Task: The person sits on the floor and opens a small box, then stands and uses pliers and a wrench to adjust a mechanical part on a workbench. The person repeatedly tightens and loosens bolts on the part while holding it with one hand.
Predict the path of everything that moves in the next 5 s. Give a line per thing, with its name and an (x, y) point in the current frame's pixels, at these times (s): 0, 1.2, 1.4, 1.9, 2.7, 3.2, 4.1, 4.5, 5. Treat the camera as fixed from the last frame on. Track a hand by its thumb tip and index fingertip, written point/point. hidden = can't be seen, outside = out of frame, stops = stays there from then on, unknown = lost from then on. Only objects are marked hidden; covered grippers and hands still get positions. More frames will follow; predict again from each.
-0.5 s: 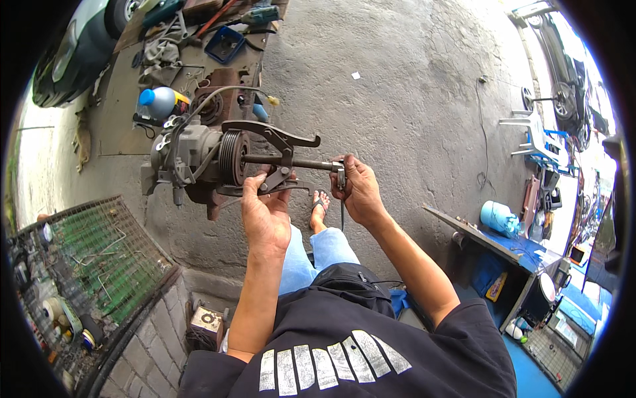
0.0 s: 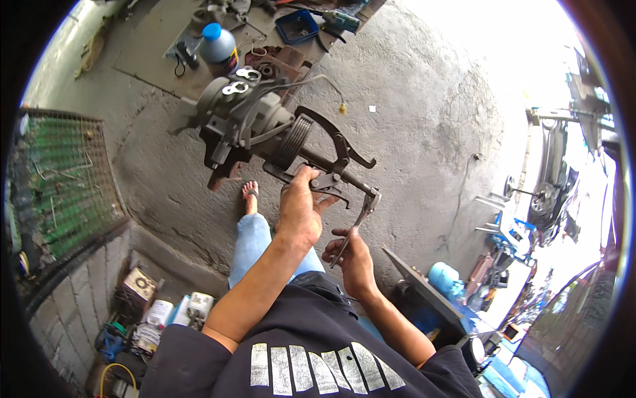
silver adjustable wrench: (356, 225) (415, 216) (431, 190) (426, 186) (409, 177) (389, 187) (362, 233) (388, 237) (406, 173)
dark metal gear puller: (335, 170) (351, 177) (352, 178) (348, 176) (346, 182) (347, 178) stops
left hand: (312, 169)/(316, 169) (330, 175)/(335, 180) (329, 177)/(333, 183) (327, 181)/(324, 171) (320, 188)/(319, 174) (326, 186)/(321, 187) (328, 176)/(323, 160) (334, 177)/(331, 164) (329, 179)/(324, 170)
right hand: (359, 228)/(334, 233) (458, 195)/(459, 185) (476, 137)/(477, 134) (479, 126)/(469, 138) (421, 117)/(412, 135) (366, 147)/(363, 159) (358, 237)/(331, 251) (385, 255)/(388, 251) (404, 121)/(402, 134)

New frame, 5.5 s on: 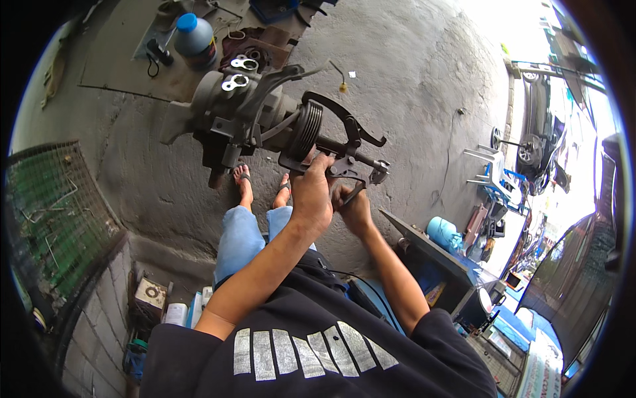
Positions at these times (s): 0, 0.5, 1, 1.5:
silver adjustable wrench: (360, 186) (402, 200) (378, 136) (363, 194)
left hand: (328, 153)/(325, 152) (328, 153)/(321, 145) stops
right hand: (362, 176)/(336, 196) (414, 217)/(413, 208) (367, 103)/(359, 110) (360, 203)/(342, 219)

